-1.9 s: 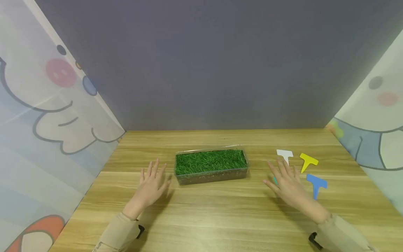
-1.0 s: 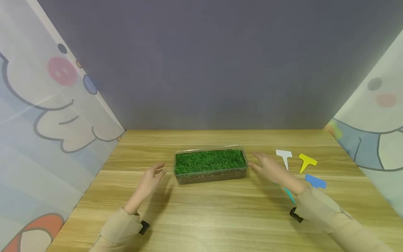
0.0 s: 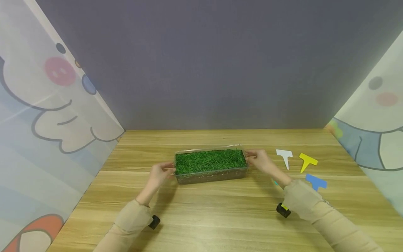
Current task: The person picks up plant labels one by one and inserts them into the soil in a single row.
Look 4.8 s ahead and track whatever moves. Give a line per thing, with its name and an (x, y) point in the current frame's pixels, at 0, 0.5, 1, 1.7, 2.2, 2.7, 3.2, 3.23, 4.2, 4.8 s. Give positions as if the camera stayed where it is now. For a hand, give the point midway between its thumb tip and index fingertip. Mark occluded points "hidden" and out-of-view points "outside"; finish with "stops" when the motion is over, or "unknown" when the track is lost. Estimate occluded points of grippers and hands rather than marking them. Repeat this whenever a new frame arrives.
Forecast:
clear planter box with grass: (211, 165) (217, 164) (224, 165) stops
left hand: (172, 168) (178, 166) (185, 165) stops
right hand: (248, 156) (255, 158) (263, 161) (263, 161) (264, 161) (271, 149) (279, 150) (279, 150) (284, 155) (284, 156)

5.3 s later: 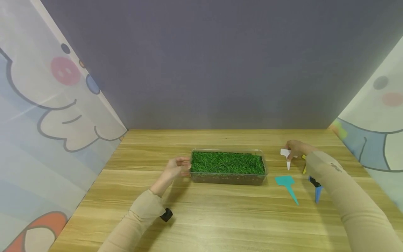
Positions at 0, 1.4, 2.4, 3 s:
white plant label: (288, 155) (283, 150) (276, 135) (256, 133)
right hand: (291, 157) (287, 145) (282, 129) (261, 128)

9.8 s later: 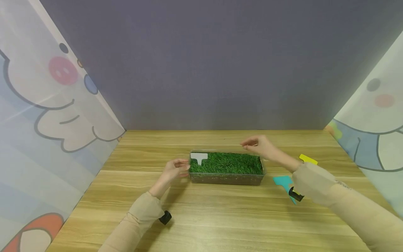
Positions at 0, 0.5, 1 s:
right hand: (244, 147) (266, 146) (285, 147)

